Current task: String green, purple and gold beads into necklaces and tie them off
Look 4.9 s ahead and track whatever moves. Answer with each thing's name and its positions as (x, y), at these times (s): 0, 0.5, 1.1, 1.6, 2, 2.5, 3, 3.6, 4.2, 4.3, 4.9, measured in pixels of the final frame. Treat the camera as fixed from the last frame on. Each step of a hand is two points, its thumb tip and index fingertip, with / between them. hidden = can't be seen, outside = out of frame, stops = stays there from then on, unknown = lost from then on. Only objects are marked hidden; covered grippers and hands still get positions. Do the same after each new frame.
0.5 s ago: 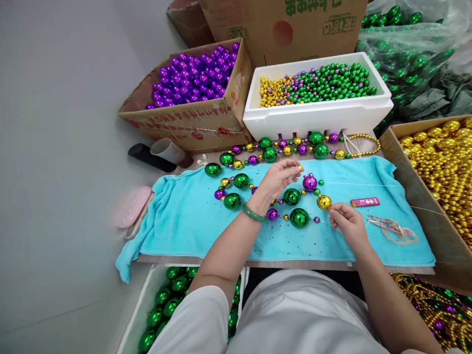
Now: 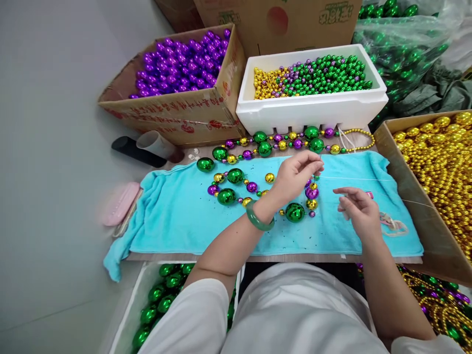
medium purple bead: (312, 193) (312, 193) (315, 204) (298, 215) stops
small gold bead: (313, 182) (329, 201) (310, 214) stops
large green bead: (205, 164) (205, 164) (205, 164) (205, 164) (219, 165) (242, 166) (272, 166) (290, 171) (298, 170) stops
long beading needle: (315, 172) (333, 180) (344, 167) (378, 149) (339, 172) (294, 191) (305, 195) (311, 192) (316, 194) stops
multicolored bead strand: (247, 201) (236, 208) (254, 204) (249, 198) stops
left hand: (325, 163)/(324, 168) (338, 169)/(341, 155) (324, 212)/(324, 212) (286, 225)/(284, 222) (223, 161)/(216, 154) (233, 159)/(240, 158) (264, 159)/(271, 159) (297, 177)/(281, 157) (305, 180)/(287, 155) (306, 181)/(290, 156) (309, 182)/(292, 156)
right hand: (339, 198)/(336, 192) (330, 195)/(329, 195) (338, 186)/(340, 186) (368, 178)/(370, 178) (336, 194)/(340, 192) (314, 210)/(312, 210) (321, 212)/(318, 213) (323, 207)/(321, 209) (328, 205)/(326, 207) stops

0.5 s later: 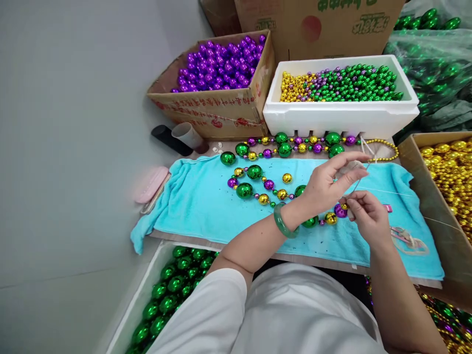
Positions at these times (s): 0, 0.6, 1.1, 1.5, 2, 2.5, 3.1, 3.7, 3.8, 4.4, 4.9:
medium purple bead: (340, 209) (331, 208) (313, 216) stops
small gold bead: (344, 206) (323, 217) stops
large green bead: (228, 157) (228, 157) (228, 157) (242, 159) (266, 161) (296, 165) (314, 172) (322, 172) (325, 172) (325, 174) (343, 193)
long beading needle: (357, 185) (367, 174) (406, 160) (359, 179) (311, 192) (322, 197) (328, 195) (333, 198) (335, 198) (334, 198) (338, 182)
multicolored bead strand: (264, 199) (275, 198) (270, 192) stops
left hand: (367, 174)/(370, 161) (340, 217)/(340, 217) (299, 224)/(298, 221) (245, 155)/(240, 148) (258, 155)/(264, 154) (288, 158)/(294, 158) (320, 178)/(305, 157) (327, 181)/(312, 156) (329, 183)/(314, 157) (331, 184)/(317, 158) (324, 163)/(323, 166)
right hand: (349, 200)/(348, 200) (359, 192)/(360, 193) (392, 188)/(394, 189) (354, 200)/(358, 199) (331, 213)/(328, 213) (338, 216)/(334, 217) (340, 212)/(336, 213) (345, 210)/(342, 212) (347, 211)/(343, 213) (347, 212)/(344, 213) (351, 207)/(349, 210)

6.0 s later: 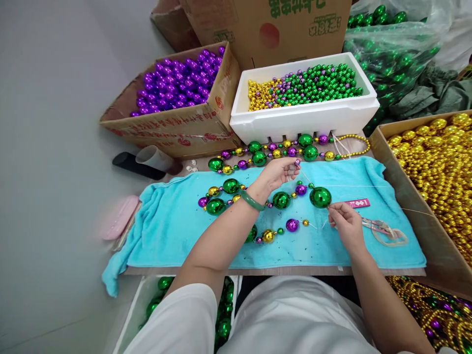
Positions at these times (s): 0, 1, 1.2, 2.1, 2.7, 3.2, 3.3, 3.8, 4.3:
large green bead: (320, 198) (320, 198) (321, 197) (314, 203) (311, 204) (311, 204) (312, 202) (318, 204) (312, 236)
small purple bead: (298, 163) (298, 163) (304, 172) hidden hidden hidden hidden hidden hidden
medium gold bead: hidden hidden hidden (280, 162) (283, 164) (284, 165) (288, 167) (305, 184) (339, 222)
long beading needle: (308, 179) (307, 179) (310, 182) (300, 183) (298, 186) (298, 185) (299, 184) (311, 193) hidden
left hand: (299, 160)/(300, 162) (297, 162)/(298, 164) (304, 168)/(305, 170) (276, 157)/(283, 156) (279, 160)/(283, 162) (280, 161)/(284, 163) (285, 165)/(286, 165) (303, 174)/(304, 174) (347, 182)/(355, 184)
right hand: (329, 208)/(329, 212) (329, 209)/(329, 212) (329, 209)/(329, 212) (324, 214)/(325, 218) (321, 216)/(322, 218) (321, 215)/(322, 218) (321, 214)/(322, 217) (323, 216)/(327, 206) (333, 194)/(331, 186)

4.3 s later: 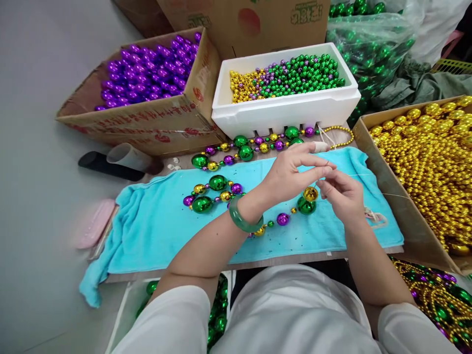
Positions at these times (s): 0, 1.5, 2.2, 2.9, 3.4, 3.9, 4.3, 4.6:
medium gold bead: (310, 194) (310, 194) (310, 194) (310, 194) (310, 194) (310, 194) (310, 194) (313, 209)
small green bead: hidden (291, 149) (289, 147) (288, 148) (290, 149) (307, 170) (315, 199) (315, 199)
long beading needle: hidden (304, 176) (305, 177) (302, 177) (302, 177) (310, 178) (328, 168) (343, 169)
multicolored bead strand: (226, 200) (226, 200) (226, 200) (226, 200) (226, 200) (226, 200) (234, 205) (234, 208)
left hand: (329, 170)/(336, 171) (288, 148)/(292, 144) (294, 151)/(289, 136) (287, 148)/(288, 144) (289, 148)/(290, 144) (312, 173)/(309, 165) (321, 184)/(324, 184) (320, 214)/(315, 199)
right hand: (317, 183)/(315, 176) (311, 194)/(309, 197) (311, 195)/(309, 198) (309, 195)/(308, 198) (310, 196)/(309, 199) (311, 189)/(311, 190) (321, 189)/(322, 190) (329, 185)/(330, 184)

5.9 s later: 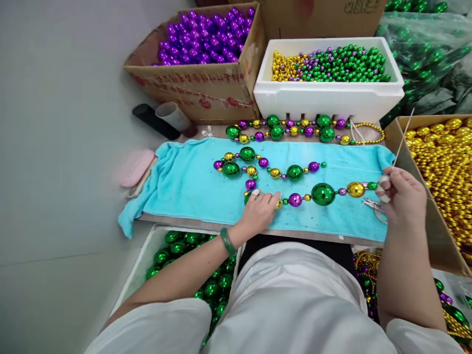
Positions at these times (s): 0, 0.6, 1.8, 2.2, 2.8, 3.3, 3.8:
small green bead: (285, 202) (290, 184) hidden hidden hidden hidden hidden
medium purple bead: (295, 200) (317, 186) hidden hidden hidden hidden hidden
small gold bead: (308, 198) (330, 186) hidden hidden hidden hidden hidden
large green bead: (323, 194) (346, 185) (256, 199) (243, 193) (224, 184) stops
small purple bead: (342, 191) (364, 185) hidden hidden hidden hidden hidden
medium gold bead: (356, 190) (378, 185) (274, 183) (264, 187) stops
small green bead: (372, 186) (275, 187) stops
long beading needle: (402, 143) hidden hidden (378, 164) (404, 152) hidden hidden
multicolored bead strand: (251, 183) (242, 168) (233, 167) (239, 169) (242, 165) (243, 163) (248, 159)
left hand: (274, 206)/(279, 196) (221, 184)/(217, 188) (268, 186)/(268, 183) (250, 187)/(250, 187) (277, 192)/(277, 189) (259, 193)/(261, 192) (255, 195)/(260, 190)
right hand: (389, 170)/(383, 173) (414, 178)/(418, 174) outside (376, 175)/(374, 178) (397, 171)/(394, 174) outside outside

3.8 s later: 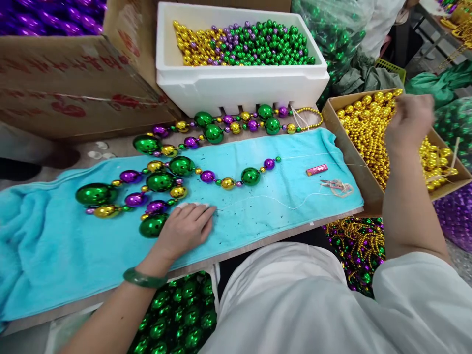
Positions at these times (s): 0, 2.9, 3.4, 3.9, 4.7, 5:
string of small gold beads: hidden (331, 172) (285, 168) (331, 183) (329, 178) (329, 178)
scissors with wrapped handles: (337, 187) (337, 187) (337, 187) (337, 187) (332, 184) (348, 175)
left hand: (211, 220)/(217, 211) (281, 160)/(276, 167) unknown
right hand: (395, 110)/(388, 106) (360, 173)/(359, 167) (420, 152)/(412, 154) (390, 147)/(381, 143) (334, 184)/(333, 183) (345, 174)/(346, 172)

